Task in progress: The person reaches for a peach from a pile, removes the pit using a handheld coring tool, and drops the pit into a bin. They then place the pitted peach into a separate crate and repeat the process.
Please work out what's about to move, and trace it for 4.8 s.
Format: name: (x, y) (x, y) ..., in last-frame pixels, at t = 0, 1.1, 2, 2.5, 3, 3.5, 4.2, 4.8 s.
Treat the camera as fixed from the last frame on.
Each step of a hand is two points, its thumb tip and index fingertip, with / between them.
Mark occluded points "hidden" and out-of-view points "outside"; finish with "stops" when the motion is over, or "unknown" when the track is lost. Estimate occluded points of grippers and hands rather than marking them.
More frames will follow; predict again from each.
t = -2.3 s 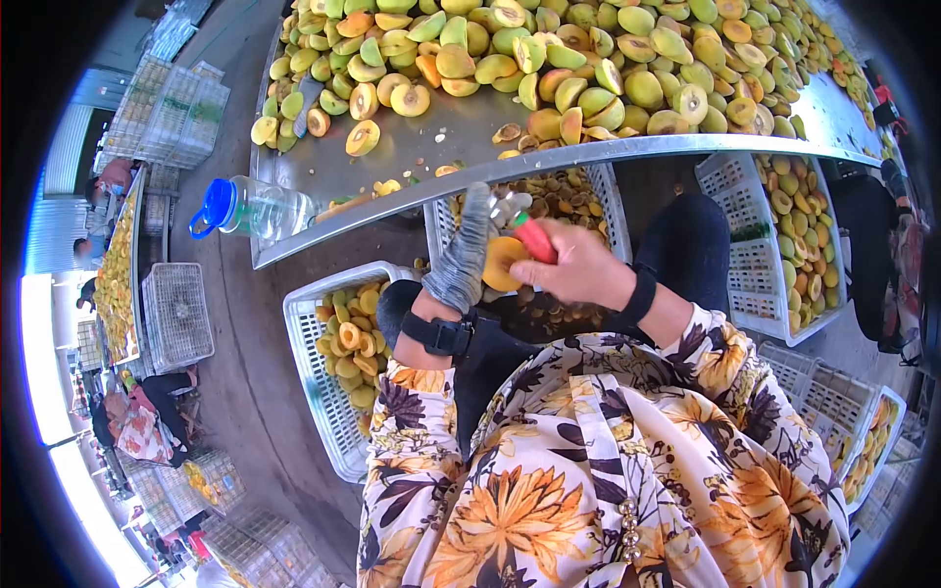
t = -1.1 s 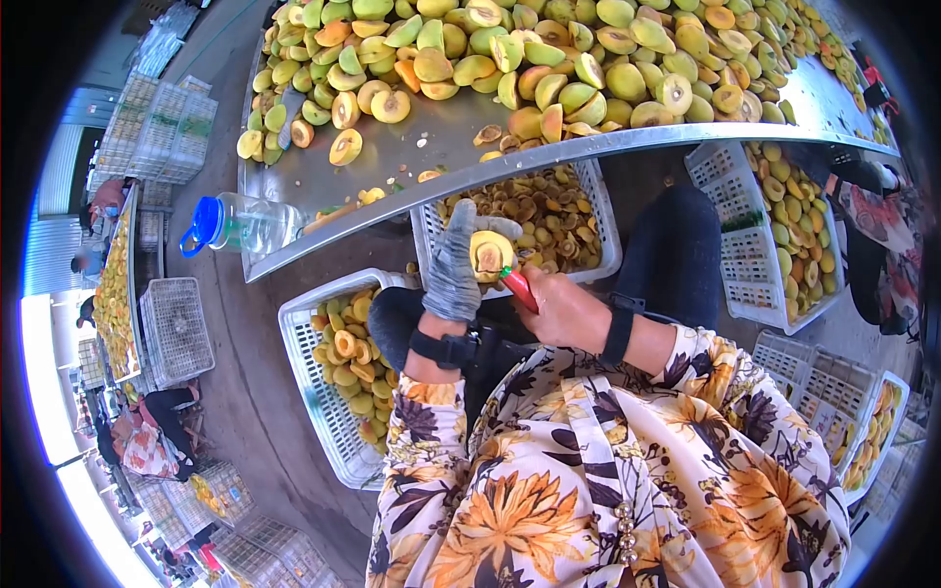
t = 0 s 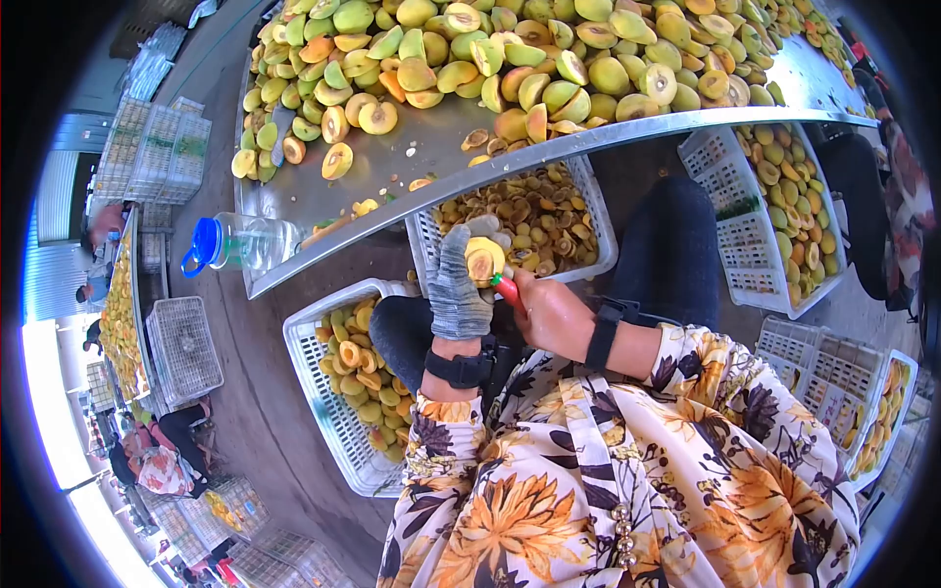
red-handled coring tool: (504, 287) (526, 260) (553, 212) (495, 234) (513, 273) (505, 283) (510, 297) (507, 320)
peach half: (484, 260) (385, 294) hidden hidden hidden hidden hidden hidden
peach half: (337, 160) (337, 160) (394, 148) (451, 250) (479, 250) (482, 262) (492, 281) (495, 291)
left hand: (458, 229)/(483, 222) (358, 277)/(384, 267) (410, 170)/(391, 134) (417, 239)/(449, 217) (456, 247)/(461, 220) (448, 233)/(471, 221) (481, 245)/(495, 238) (479, 250)/(492, 242)
right hand: (522, 314)/(519, 296) (543, 271)/(547, 262) (540, 246)/(544, 226) (477, 263)/(483, 256) (510, 305)/(523, 285) (514, 311)/(516, 289) (524, 323)/(520, 301) (516, 358)/(512, 348)

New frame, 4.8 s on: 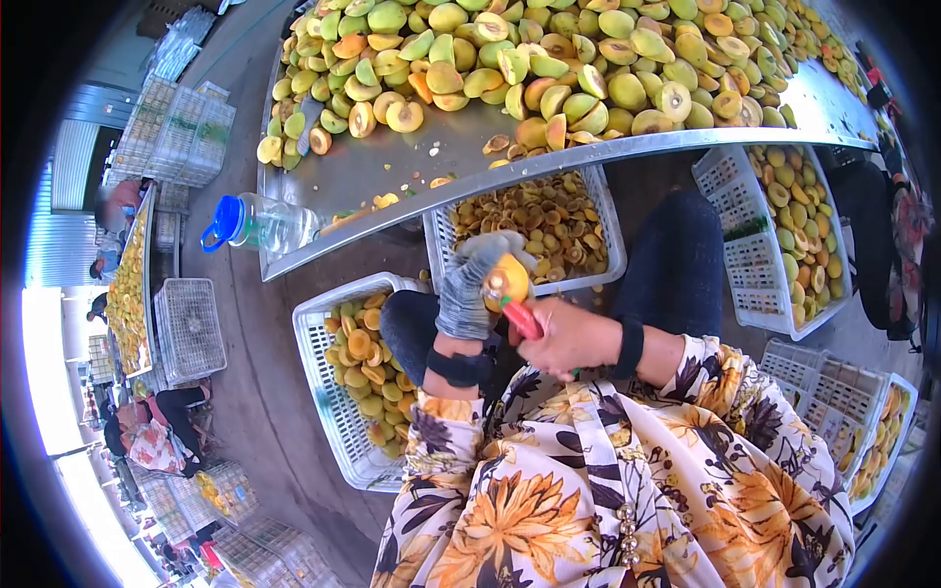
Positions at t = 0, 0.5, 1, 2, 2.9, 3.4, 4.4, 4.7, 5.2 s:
red-handled coring tool: (516, 313) (525, 302) (514, 304) (536, 251) (550, 186) (526, 271) (521, 287) (518, 295) (506, 296)
peach half: (404, 116) (404, 116) (404, 116) (404, 116) (507, 219) (488, 251) (502, 258) stops
left hand: (494, 243)/(507, 238) (489, 240)/(508, 233) (485, 233)/(508, 230) (368, 173)/(347, 160) (494, 210)/(493, 185) (438, 222)/(461, 207) (473, 215)/(498, 220) (489, 226)/(504, 233) (477, 224)/(507, 232)
right hand: (521, 350)/(519, 341) (531, 326)/(529, 311) (519, 348)/(513, 339) (538, 283)/(547, 267) (522, 207)/(525, 196) (521, 299)/(531, 273) (528, 309)/(527, 297) (532, 315)/(530, 301) (510, 339)/(497, 335)

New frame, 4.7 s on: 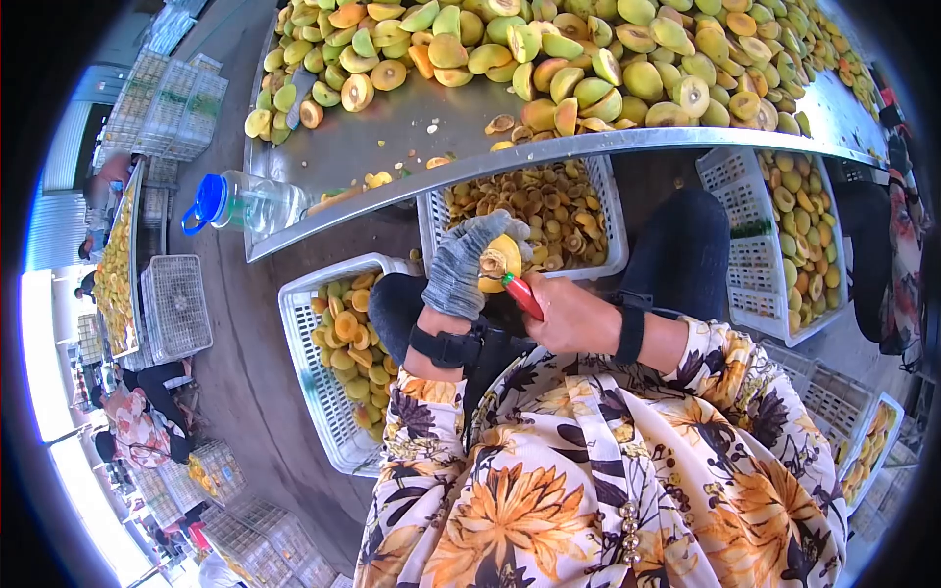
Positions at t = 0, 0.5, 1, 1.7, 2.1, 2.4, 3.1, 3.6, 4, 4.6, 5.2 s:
red-handled coring tool: (518, 290) (506, 292) (540, 261) (588, 251) (563, 179) (550, 186) (530, 273) (526, 270) (522, 284) (506, 281) (521, 237)
peach half: (498, 262) (498, 256) (376, 299) hidden hidden hidden hidden hidden hidden hidden hidden
peach half: hidden hidden hidden hidden (519, 180) (503, 189) (502, 243) (504, 237) (509, 248) (489, 250) (452, 246)
left hand: (491, 215)/(507, 222) (478, 212)/(510, 221) (389, 296)/(370, 276) (526, 83)/(500, 67) (508, 157)/(510, 147) (469, 185)/(488, 175) (485, 204)/(512, 205) (465, 194)/(499, 195) (483, 205)/(485, 195) (473, 210)/(492, 212) (413, 213)/(443, 214)
right hand: (532, 311)/(530, 296) (509, 338)/(495, 333) (556, 277)/(553, 261) (592, 267)/(596, 255) (543, 199)/(553, 172) (519, 203)/(519, 199) (529, 296)/(534, 280) (525, 298)/(529, 283) (525, 319)/(525, 308) (505, 329)/(494, 321) (521, 285)/(507, 275)

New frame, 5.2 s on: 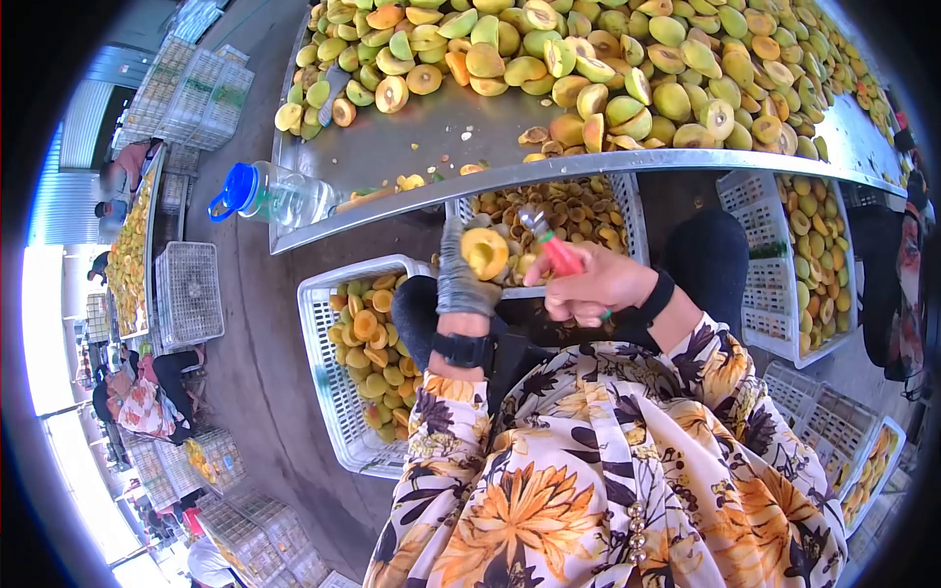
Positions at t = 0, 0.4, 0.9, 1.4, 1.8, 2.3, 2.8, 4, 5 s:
red-handled coring tool: (554, 248) (555, 253) (599, 239) (640, 241) (564, 233) (574, 252) (553, 268) (557, 263) (551, 274)
peach half: (484, 253) (358, 349) hidden hidden hidden hidden hidden hidden hidden
peach half: (568, 129) (568, 129) (568, 129) (525, 135) (508, 204) (559, 217) (533, 242) stops
left hand: (448, 218)/(477, 221) (340, 327)/(346, 329) (513, 152)/(505, 125) (536, 139)/(518, 112) (458, 163)/(507, 167) (536, 187)/(553, 182) (522, 185)/(539, 195) (492, 195)/(527, 194) (531, 195)/(542, 203)
right hand: (553, 294)/(538, 284) (569, 274)/(561, 264) (596, 259)/(604, 245) (631, 261)/(638, 244) (564, 254)/(569, 231) (579, 277)/(585, 262) (564, 295)/(565, 275) (554, 285)/(562, 273) (551, 314)/(556, 310)

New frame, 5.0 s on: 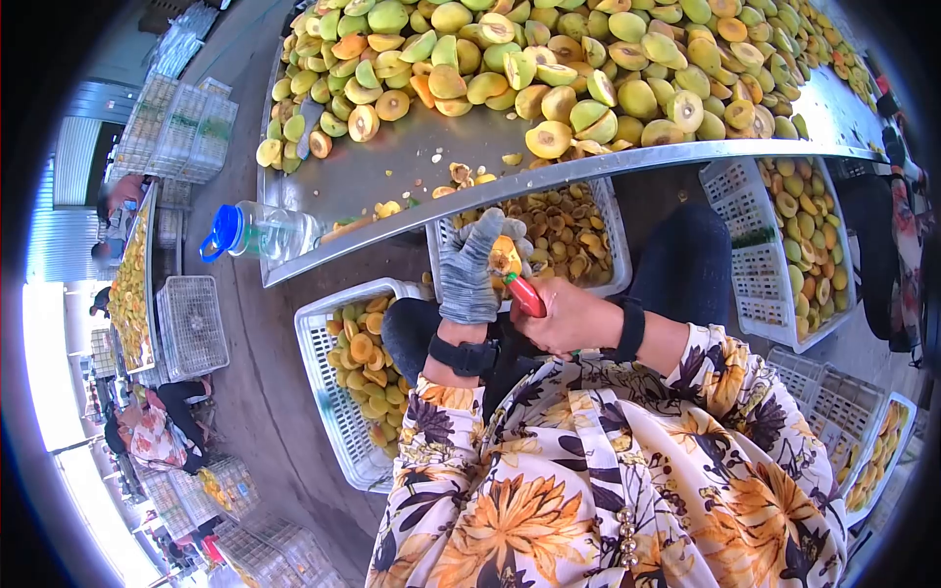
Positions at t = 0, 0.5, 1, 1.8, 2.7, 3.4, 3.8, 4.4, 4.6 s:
red-handled coring tool: (520, 290) (507, 298) (548, 287) (631, 202) (548, 271) (531, 290) (560, 283) (623, 286) (624, 268)
peach half: (548, 140) (548, 140) (548, 140) (547, 156) (530, 243) (524, 261) hidden hidden hidden
peach half: (531, 101) (531, 101) (531, 101) (531, 101) (531, 101) (531, 101) (531, 101) (533, 138) (534, 152)
left hand: (490, 216)/(505, 222) (486, 218)/(498, 221) (371, 304)/(361, 289) (550, 165)/(539, 137) (493, 210)/(512, 205) (508, 214)/(514, 218) (382, 305)/(375, 297) (572, 104)/(558, 80) (570, 96)/(550, 85)
right hand: (523, 329)/(529, 324) (506, 343)/(495, 341) (553, 300)/(552, 286) (611, 224)/(626, 197) (541, 299)/(554, 281) (531, 330)/(517, 329) (558, 306)/(560, 298) (619, 307)/(627, 293) (622, 285)/(629, 273)

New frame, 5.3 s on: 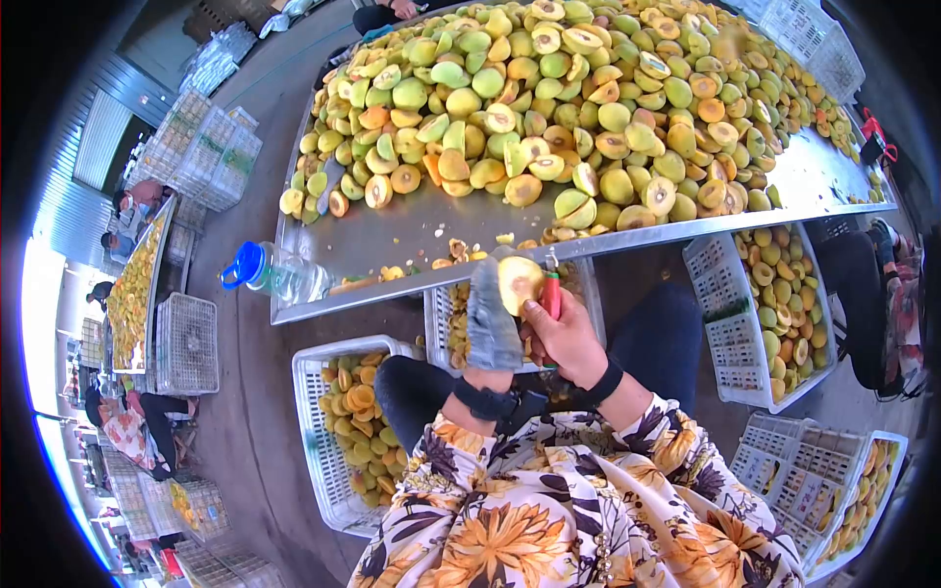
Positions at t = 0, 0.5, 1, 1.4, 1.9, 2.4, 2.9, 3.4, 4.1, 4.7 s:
red-handled coring tool: (551, 291) (531, 339) (527, 343) (513, 353) (523, 330) (569, 331) (588, 271) (612, 282) (519, 324) (517, 343)
peach half: (519, 284) (511, 309) (506, 313) (508, 321) (390, 332) hidden hidden hidden hidden hidden
peach half: (522, 190) (522, 190) (522, 190) (522, 190) (522, 190) (522, 190) (531, 219) (550, 211) (495, 297) (501, 312)
left hand: (491, 271)/(518, 278) (455, 270)/(511, 279) (497, 275)/(522, 284) (493, 287)/(512, 291) (370, 312)/(380, 308) (522, 205)/(509, 177) (518, 224)/(507, 214) (554, 217)/(540, 203) (458, 274)/(483, 272) (496, 288)/(495, 282)
right hand: (530, 304)/(536, 301) (531, 358)/(540, 346) (519, 380)/(518, 374) (512, 386)/(507, 380) (517, 367)/(507, 361) (564, 350)/(572, 340) (570, 290)/(580, 287) (592, 298)/(603, 285) (518, 343)/(530, 326) (523, 370)/(521, 361)

